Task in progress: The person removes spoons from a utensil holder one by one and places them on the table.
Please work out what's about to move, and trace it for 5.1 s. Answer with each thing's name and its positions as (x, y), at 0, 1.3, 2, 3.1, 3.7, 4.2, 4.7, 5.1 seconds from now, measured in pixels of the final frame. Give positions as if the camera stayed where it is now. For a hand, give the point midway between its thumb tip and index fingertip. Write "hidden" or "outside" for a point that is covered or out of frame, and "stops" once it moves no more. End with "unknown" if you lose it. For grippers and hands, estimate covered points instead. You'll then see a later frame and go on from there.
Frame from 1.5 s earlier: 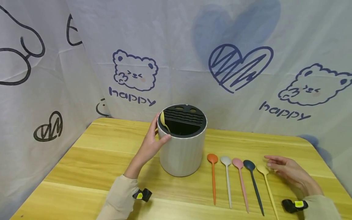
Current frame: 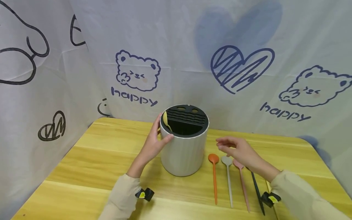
yellow plastic spoon: (168, 125) (168, 125) (166, 120) (172, 124) (184, 106) (192, 96) (201, 96) (203, 123)
right hand: (214, 142) (174, 113) (165, 118) (173, 109) (187, 88) (198, 74) (206, 73) (206, 97)

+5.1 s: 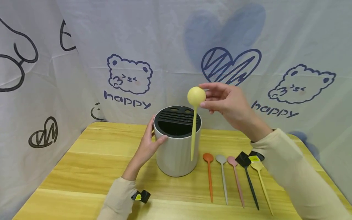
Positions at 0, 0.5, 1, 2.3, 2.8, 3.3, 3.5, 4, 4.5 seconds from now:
yellow plastic spoon: (195, 123) (198, 154) (211, 165) (268, 177) (277, 184) (278, 185) (277, 185) (276, 184) hidden
right hand: (197, 98) (199, 125) (211, 136) (257, 150) (264, 157) (267, 160) stops

